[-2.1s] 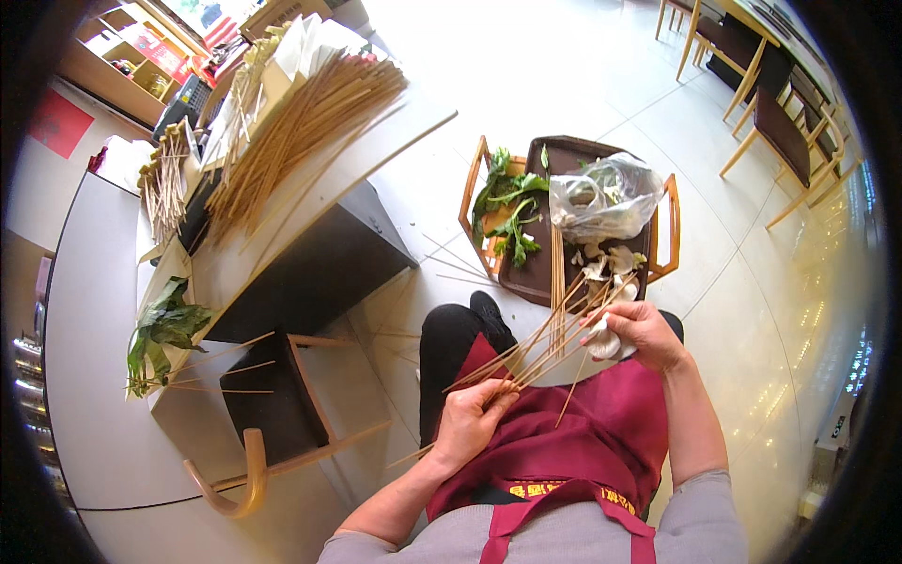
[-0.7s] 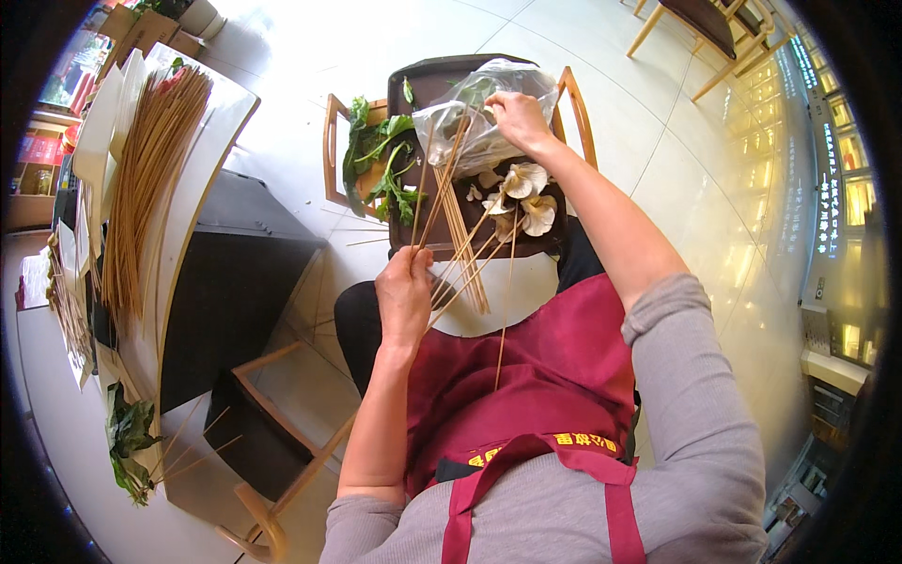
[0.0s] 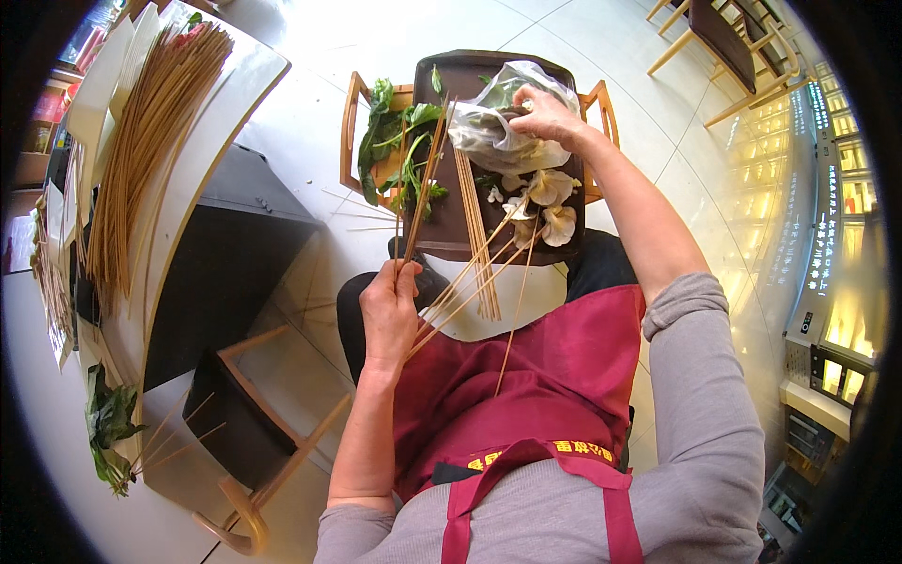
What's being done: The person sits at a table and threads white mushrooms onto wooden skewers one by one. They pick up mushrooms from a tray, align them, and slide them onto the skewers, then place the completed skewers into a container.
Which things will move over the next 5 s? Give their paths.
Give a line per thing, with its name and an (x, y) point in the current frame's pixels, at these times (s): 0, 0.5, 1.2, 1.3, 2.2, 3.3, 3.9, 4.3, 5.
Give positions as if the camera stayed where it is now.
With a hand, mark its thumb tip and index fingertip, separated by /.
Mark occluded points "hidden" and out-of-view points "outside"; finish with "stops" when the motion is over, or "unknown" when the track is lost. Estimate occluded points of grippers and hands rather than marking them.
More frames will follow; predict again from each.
bunch of wooden skewers: (414, 219) (417, 224) (407, 229) (397, 237) (413, 271) (450, 184) (436, 202) (425, 190) (425, 152)
clear plastic bag: (507, 124) (509, 119) (524, 112) stops
grey oyster mushroom cluster: hidden (523, 97) (542, 92) (534, 99) (449, 197) (418, 156) stops
left hand: (410, 265)/(416, 270) (414, 265)/(419, 270) (416, 254)/(418, 260) (425, 240)/(421, 243) (442, 193)/(447, 200) (485, 167)/(486, 171) (499, 243)/(483, 199) (484, 217)/(463, 192) (459, 177)/(440, 165)
right hand: (513, 131)/(515, 109) (530, 119)/(537, 84) (574, 80)/(562, 72) (571, 90)/(547, 78) (553, 148)/(510, 149) (532, 215)/(555, 127) (510, 241)/(516, 183) (520, 230)/(516, 193) (545, 192)/(526, 155)

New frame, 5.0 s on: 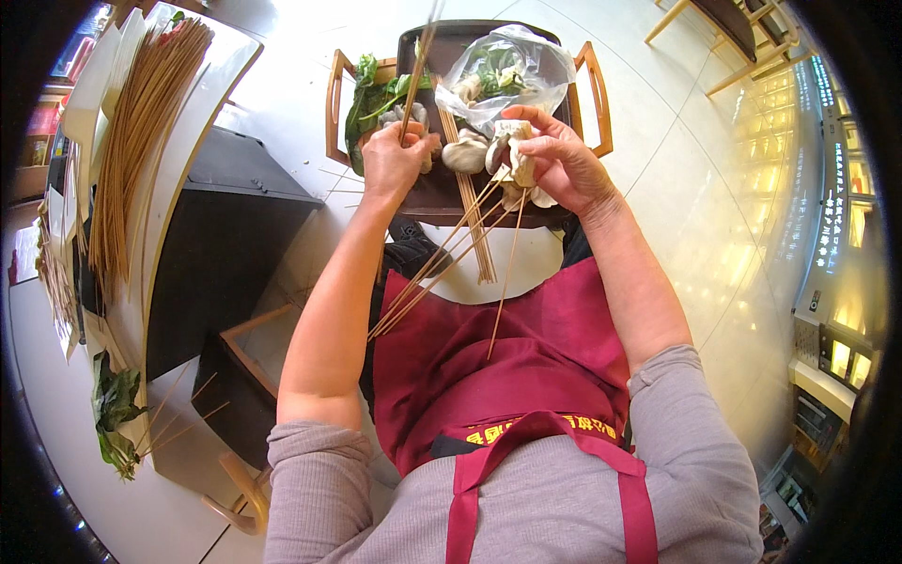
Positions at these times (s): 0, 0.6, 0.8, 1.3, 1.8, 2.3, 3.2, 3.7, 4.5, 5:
bunch of wooden skewers: (407, 120) (438, 154) (413, 146) (420, 143) (442, 275) (425, 317) (391, 354) (347, 329) (345, 298) (371, 300)
thick-stemmed oyster mushroom: (513, 145) (510, 166) (524, 165) (579, 140) (564, 197) (562, 215) (562, 246) (491, 299) (528, 257) (529, 262)
left hand: (442, 142)/(424, 132) (470, 163)/(467, 160) (444, 158)/(437, 157) (413, 169)/(421, 175) (419, 335)/(432, 326) (420, 381)/(420, 367) (399, 414)/(406, 409) (404, 410)/(416, 392) (408, 378)/(415, 358) (425, 381)/(428, 356)
right hand: (523, 147)/(503, 113) (504, 181)/(497, 144) (516, 172)/(512, 141) (593, 131)/(579, 112) (590, 183)/(574, 155) (589, 197)/(560, 172) (563, 201)/(544, 215) (490, 247)/(471, 263) (551, 231)/(520, 214) (560, 231)/(523, 206)

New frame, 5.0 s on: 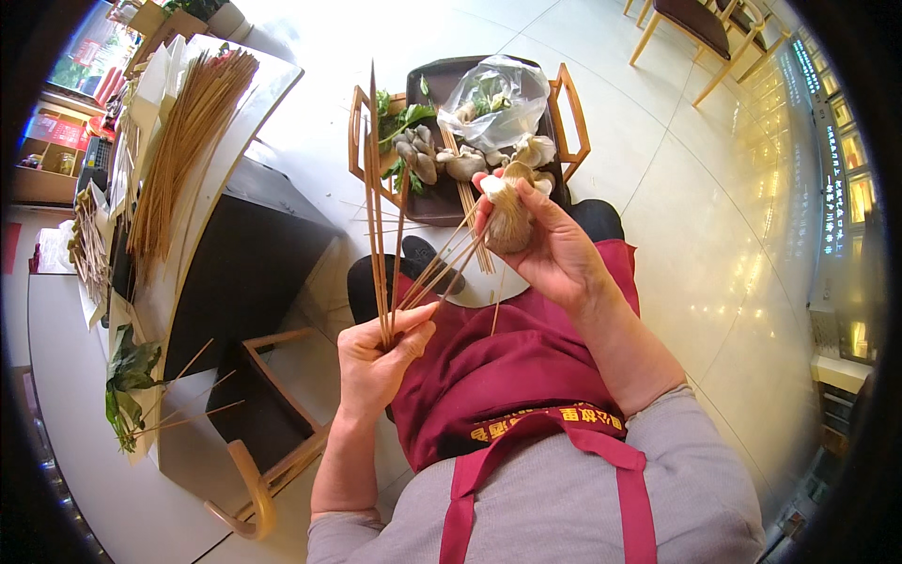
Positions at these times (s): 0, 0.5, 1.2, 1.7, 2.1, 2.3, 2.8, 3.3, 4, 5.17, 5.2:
bunch of wooden skewers: (382, 254) (388, 263) (403, 260) (438, 240) (456, 224) (463, 219) (450, 220) (420, 218) (424, 238) stops
thick-stemmed oyster mushroom: (506, 213) (503, 215) (495, 236) (498, 237) (541, 177) (541, 179) (538, 187) hidden hidden hidden hidden
left hand: (427, 329)/(429, 305) (431, 328)/(432, 306) (442, 316)/(444, 298) (459, 275)/(464, 264) (448, 259)/(448, 248) (451, 255)/(449, 248) (449, 247)/(445, 245) (422, 239)/(417, 250) (415, 259)/(410, 275) (417, 274)/(419, 271) (417, 274)/(419, 271)
right hand: (524, 181)/(498, 172) (517, 190)/(493, 180) (502, 220)/(487, 210) (505, 221)/(491, 214) (546, 159)/(533, 152) (547, 157)/(547, 147) (534, 173)/(546, 149) (494, 183)/(496, 166) (502, 153)/(503, 151) (499, 152)/(484, 130) (498, 151)/(485, 133)

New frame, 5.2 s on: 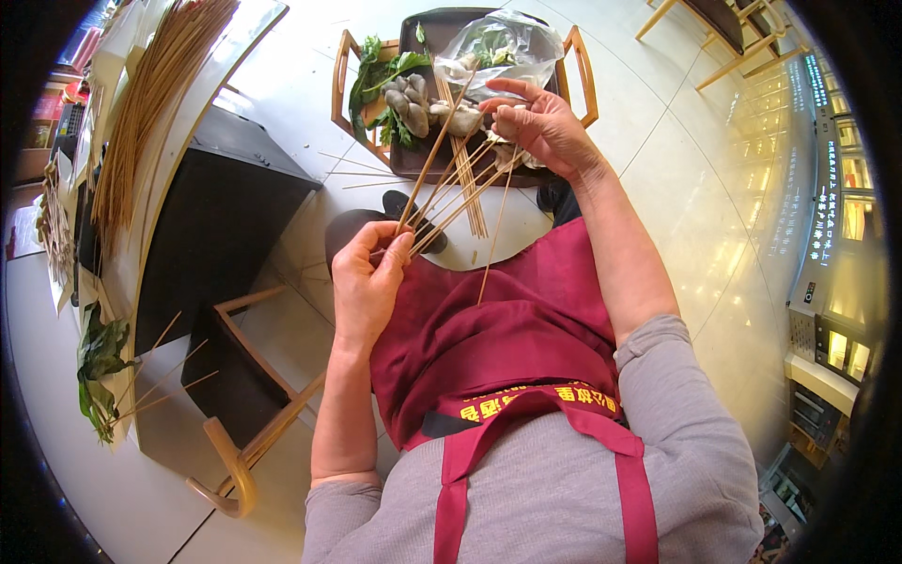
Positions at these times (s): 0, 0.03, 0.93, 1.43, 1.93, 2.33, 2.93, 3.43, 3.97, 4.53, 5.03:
bunch of wooden skewers: (414, 195) (414, 195) (412, 189) (414, 191) (414, 198) (413, 204) (360, 216) (379, 210) (350, 209) (375, 203) (395, 210)
small white mushroom: (496, 121) (496, 122) (491, 121) (499, 119) (499, 130) (489, 141) (414, 145) (434, 146) (390, 149) (432, 128) (462, 140)
small mushroom scrap: hidden hidden hidden hidden hidden hidden hidden hidden hidden (445, 94) (464, 105)
left hand: (407, 237)/(408, 234) (407, 238)/(408, 235) (403, 239)/(401, 236) (403, 249)/(402, 243) (403, 254)/(402, 248) (406, 253)/(403, 251) (365, 255)/(365, 253) (377, 243)/(380, 243) (355, 247)/(356, 249) (377, 231)/(379, 231) (393, 249)/(394, 247)
right hand: (508, 108)/(490, 83) (507, 107)/(491, 86) (493, 107)/(474, 103) (507, 101)/(492, 95) (506, 112)/(489, 101) (494, 129)/(478, 119) (519, 132)/(515, 131) (510, 108)/(515, 112) (444, 111)/(437, 101) (457, 92)/(449, 89) (475, 109)/(457, 99)

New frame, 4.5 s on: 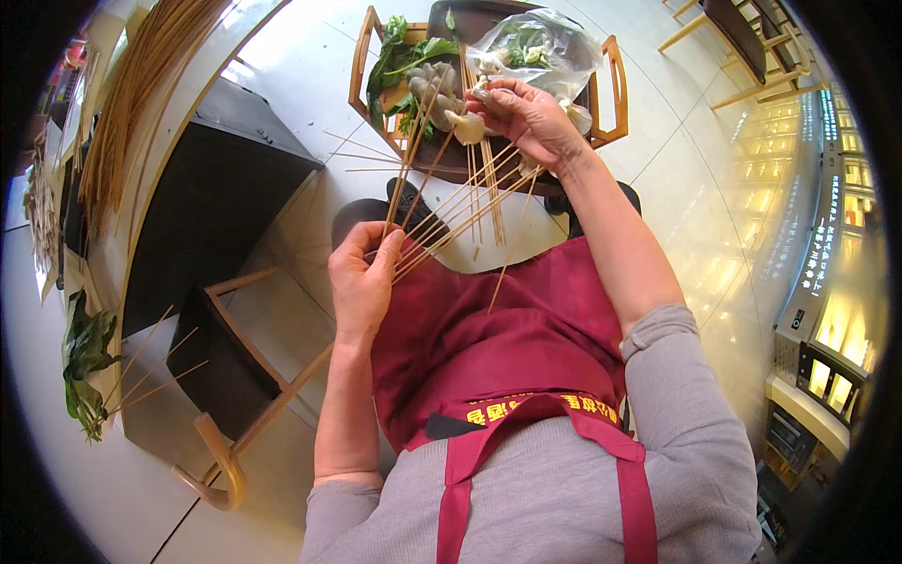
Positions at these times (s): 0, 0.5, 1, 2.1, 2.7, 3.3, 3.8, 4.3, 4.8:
bunch of wooden skewers: (396, 202) (420, 212) (428, 223) (404, 226) (408, 227) (411, 227) (427, 223) (438, 233) (466, 206)
small white mushroom: (467, 127) (503, 148) (519, 162) (489, 161) (494, 165) (503, 174) (506, 166) (504, 177) (536, 156)
small mushroom scrap: (481, 90) (508, 108) (520, 118) (486, 121) (495, 125) (492, 139) (492, 135) (491, 151) (530, 137)
left hand: (397, 233)/(398, 232) (415, 255)/(414, 252) (424, 269)/(423, 263) (404, 272)/(404, 268) (406, 273)/(405, 269) (407, 272)/(406, 267) (420, 264)/(414, 258) (436, 276)/(436, 271) (460, 233)/(461, 232)
right hand: (494, 91)/(485, 85) (521, 116)/(500, 100) (529, 104)/(517, 98) (499, 120)/(484, 88) (510, 123)/(489, 106) (508, 140)/(488, 128) (514, 133)/(488, 123) (507, 152)/(487, 142) (534, 149)/(527, 131)

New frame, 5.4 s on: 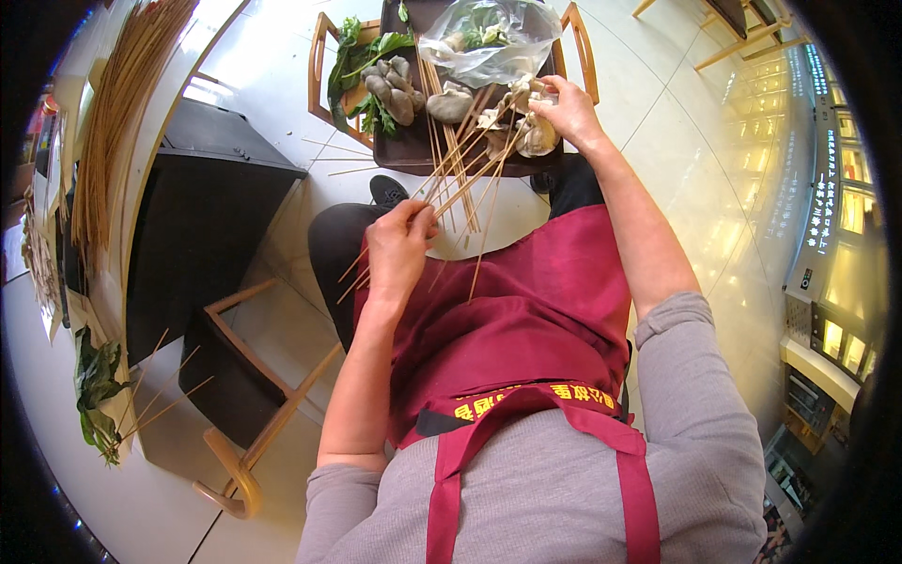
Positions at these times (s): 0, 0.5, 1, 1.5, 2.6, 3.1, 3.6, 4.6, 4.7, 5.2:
bunch of wooden skewers: (433, 183) (361, 196) (346, 194) (384, 161) (400, 140) (391, 241) (387, 254) (396, 268) (397, 273) (425, 261)
grey-capped oyster mushroom: (450, 104) (439, 107) (455, 71) (432, 154) (513, 108) (508, 142) (506, 150) (497, 173) (497, 176) (471, 218)
left hand: (427, 210)/(430, 208) (358, 233)/(367, 234) (356, 224)/(363, 227) (437, 153)/(421, 145) (395, 152)/(397, 151) (370, 275)/(369, 267) (369, 288)/(366, 280) (386, 292)/(385, 285) (388, 293)/(387, 286) (424, 274)/(421, 260)
right hand: (531, 102)/(541, 80) (445, 128)/(451, 92) (469, 79)/(457, 59) (434, 161)/(432, 128) (517, 95)/(491, 89) (519, 105)/(488, 101) (520, 107)/(491, 101) (509, 143)/(491, 125) (507, 148)/(490, 131) (479, 193)/(457, 176)

